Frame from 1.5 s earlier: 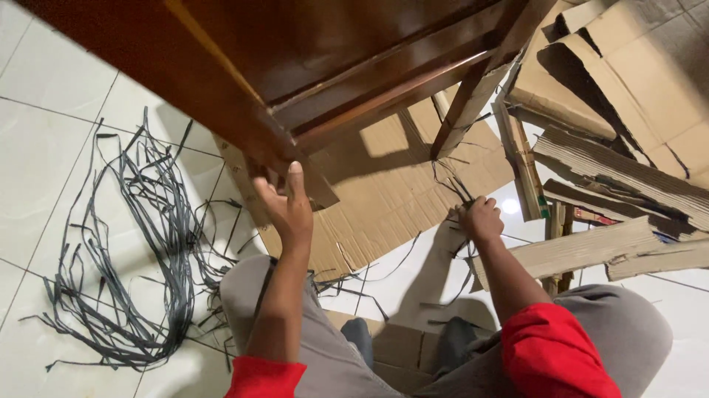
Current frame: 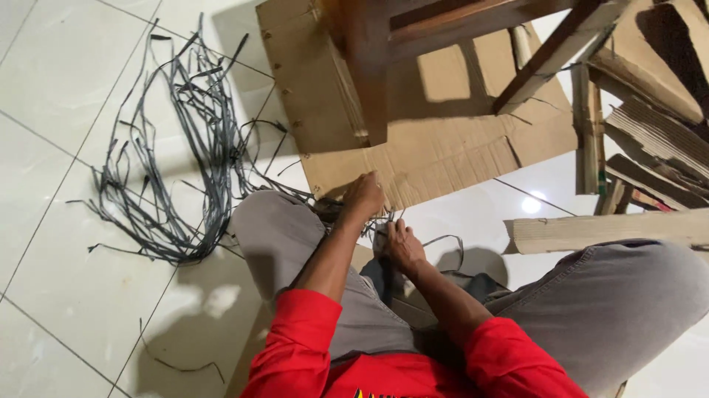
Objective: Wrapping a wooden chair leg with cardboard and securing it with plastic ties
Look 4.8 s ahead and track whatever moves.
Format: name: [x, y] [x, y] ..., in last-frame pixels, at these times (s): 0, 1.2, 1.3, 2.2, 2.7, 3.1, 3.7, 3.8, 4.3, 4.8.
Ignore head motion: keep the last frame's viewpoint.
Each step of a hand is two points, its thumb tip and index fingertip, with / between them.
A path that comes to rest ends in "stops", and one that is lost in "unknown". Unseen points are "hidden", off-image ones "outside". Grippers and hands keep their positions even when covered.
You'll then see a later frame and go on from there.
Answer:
wooden chair: [432, 39] [432, 39] [432, 39] outside outside outside outside outside outside outside
large flat cardboard sheet: [421, 122] [421, 122] [421, 122] [421, 122] [423, 129] [406, 115] [411, 135] [417, 135] [442, 135] [442, 135]
small bunch of black plastic ties: [384, 223] [395, 244] [392, 247] hidden hidden hidden hidden hidden hidden hidden
left hand: [376, 189]/[376, 181] [380, 172]/[378, 161] [377, 165]/[373, 153] [345, 85]/[358, 58] [389, 68]/[415, 40] [440, 90]/[440, 50] [493, 133]/[487, 87] [500, 137]/[494, 89] [483, 153]/[472, 142] [486, 195]/[488, 184]
right hand: [391, 242]/[392, 229] [407, 252]/[405, 244] [402, 254]/[400, 248] outside outside outside [559, 5]/outside [558, 17]/outside [575, 177]/[585, 169] [530, 244]/[533, 241]

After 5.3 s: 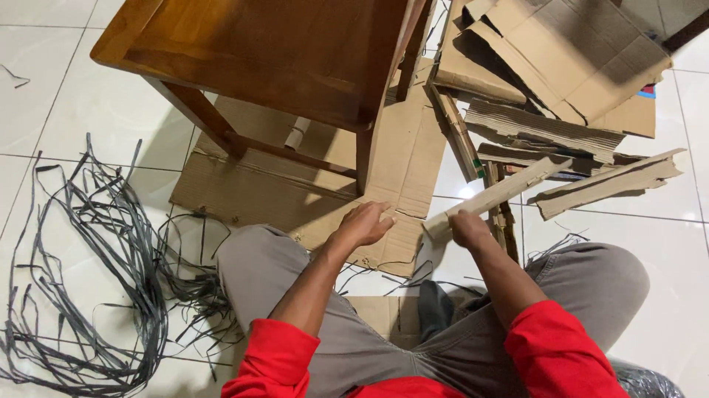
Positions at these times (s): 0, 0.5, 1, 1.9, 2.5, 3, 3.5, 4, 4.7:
folded cardboard strip: [496, 196] [404, 169] [369, 187] [360, 171] [359, 166] [360, 172] [354, 171] stops
black plastic tie: hidden hidden hidden hidden hidden hidden [362, 282] [371, 272] [388, 209]
left hand: [390, 220]/[389, 207] [397, 202]/[391, 171] [372, 190]/[354, 173] [361, 183]/[358, 160] [366, 180]/[367, 160] [368, 185]/[352, 159] [349, 199]/[328, 179] [342, 214]/[338, 198] [367, 210]/[371, 221]
right hand: [458, 232]/[454, 229] [421, 175]/[427, 159] [377, 183]/[391, 147] [374, 168]/[389, 136] [371, 170]/[380, 140] [370, 179]/[389, 151] [391, 227]/[393, 224] [390, 277]/[384, 275] [391, 213]/[389, 206]

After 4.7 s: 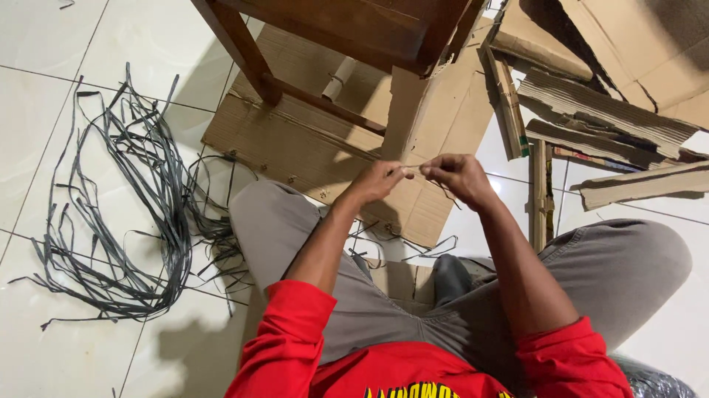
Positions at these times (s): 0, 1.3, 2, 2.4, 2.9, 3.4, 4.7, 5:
black plastic tie: [427, 169] [422, 148] [412, 153] [413, 158] [468, 173] [429, 140] [415, 126] [413, 124]
left hand: [403, 171]/[404, 183] [390, 142]/[386, 152] [406, 152]/[404, 148] [410, 153]/[404, 158] [415, 133]/[387, 103] [417, 130]/[401, 109] [418, 130]/[405, 106] [407, 131]/[405, 112]
right hand: [426, 177]/[425, 170] [445, 153]/[446, 157] [426, 155]/[426, 161] [417, 166]/[419, 162] [470, 126]/[468, 118] [427, 118]/[432, 96] [416, 128]/[421, 101] [409, 127]/[419, 103]

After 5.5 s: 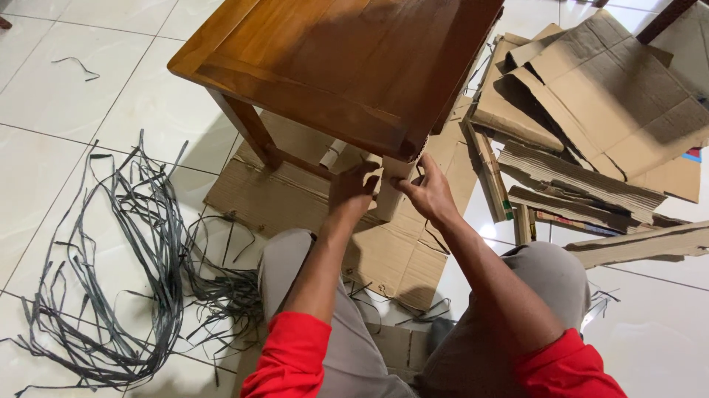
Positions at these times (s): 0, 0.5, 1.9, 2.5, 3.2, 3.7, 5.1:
black plastic tie: [391, 180] [390, 183] [398, 198] [398, 199] [399, 202] [398, 204] [391, 204]
left hand: [379, 178]/[379, 169] [382, 185]/[380, 189] [388, 197]/[392, 197] [399, 216]/[397, 215] [398, 221]/[399, 221] [390, 218]/[390, 210] [390, 215]/[393, 213]
right hand: [396, 185]/[406, 164] [398, 188]/[407, 165] [415, 194]/[414, 175] [399, 199]/[402, 201] [393, 202]/[397, 204] [397, 204]/[403, 198] [403, 215]/[396, 205]

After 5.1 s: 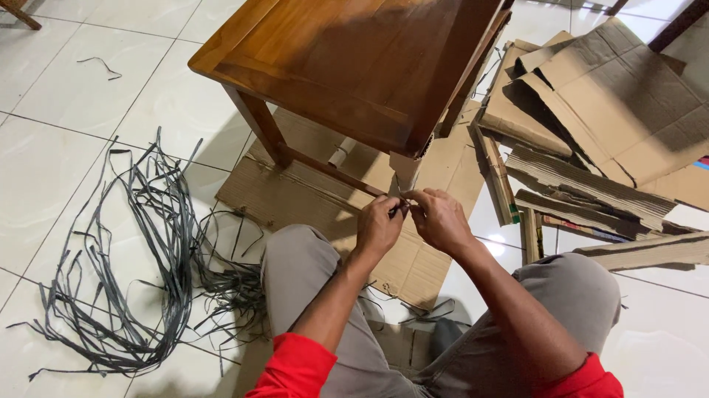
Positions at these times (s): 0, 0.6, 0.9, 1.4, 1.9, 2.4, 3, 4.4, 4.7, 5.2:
black plastic tie: [401, 199] [403, 196] [404, 195] [406, 194] [408, 191] [407, 193] [405, 192] [411, 182] stops
left hand: [400, 210]/[403, 208] [399, 197]/[397, 200] [401, 196]/[400, 198] [400, 190]/[404, 195] [403, 191]/[404, 191] [405, 202]/[407, 191] [402, 201]/[401, 202] [394, 184]/[397, 185] [392, 182]/[398, 184] [388, 176]/[393, 179]
right hand: [413, 210]/[406, 200] [415, 209]/[410, 202] [411, 206]/[409, 204] [411, 202]/[412, 201] [412, 198]/[414, 193] [415, 205]/[412, 197] [418, 205]/[412, 194] [433, 189]/[424, 184] stops

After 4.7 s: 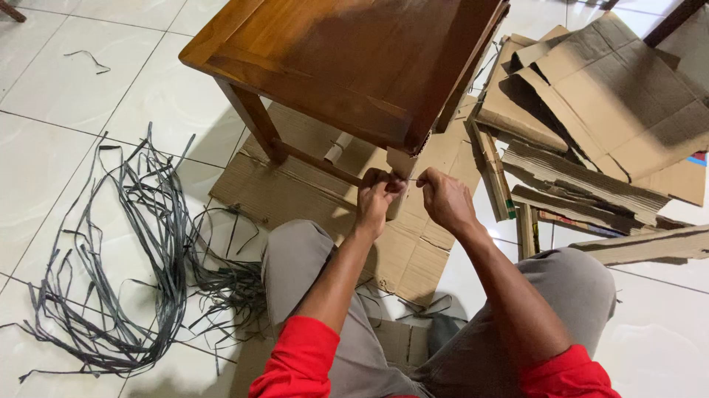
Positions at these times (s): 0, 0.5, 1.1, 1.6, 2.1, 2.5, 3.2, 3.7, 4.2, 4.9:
left hand: [387, 179]/[392, 181] [382, 173]/[387, 176] [392, 179]/[397, 188] [384, 177]/[391, 183] [398, 185]/[396, 186] [408, 184]/[404, 179] [400, 188]/[397, 189] stops
right hand: [428, 188]/[420, 186] [430, 186]/[421, 185] [429, 191]/[420, 190] [429, 192]/[420, 189] [426, 188]/[413, 179] [415, 192]/[408, 185] [410, 186]/[410, 195] [412, 186]/[412, 184] [410, 186]/[407, 185] [405, 188]/[404, 183]

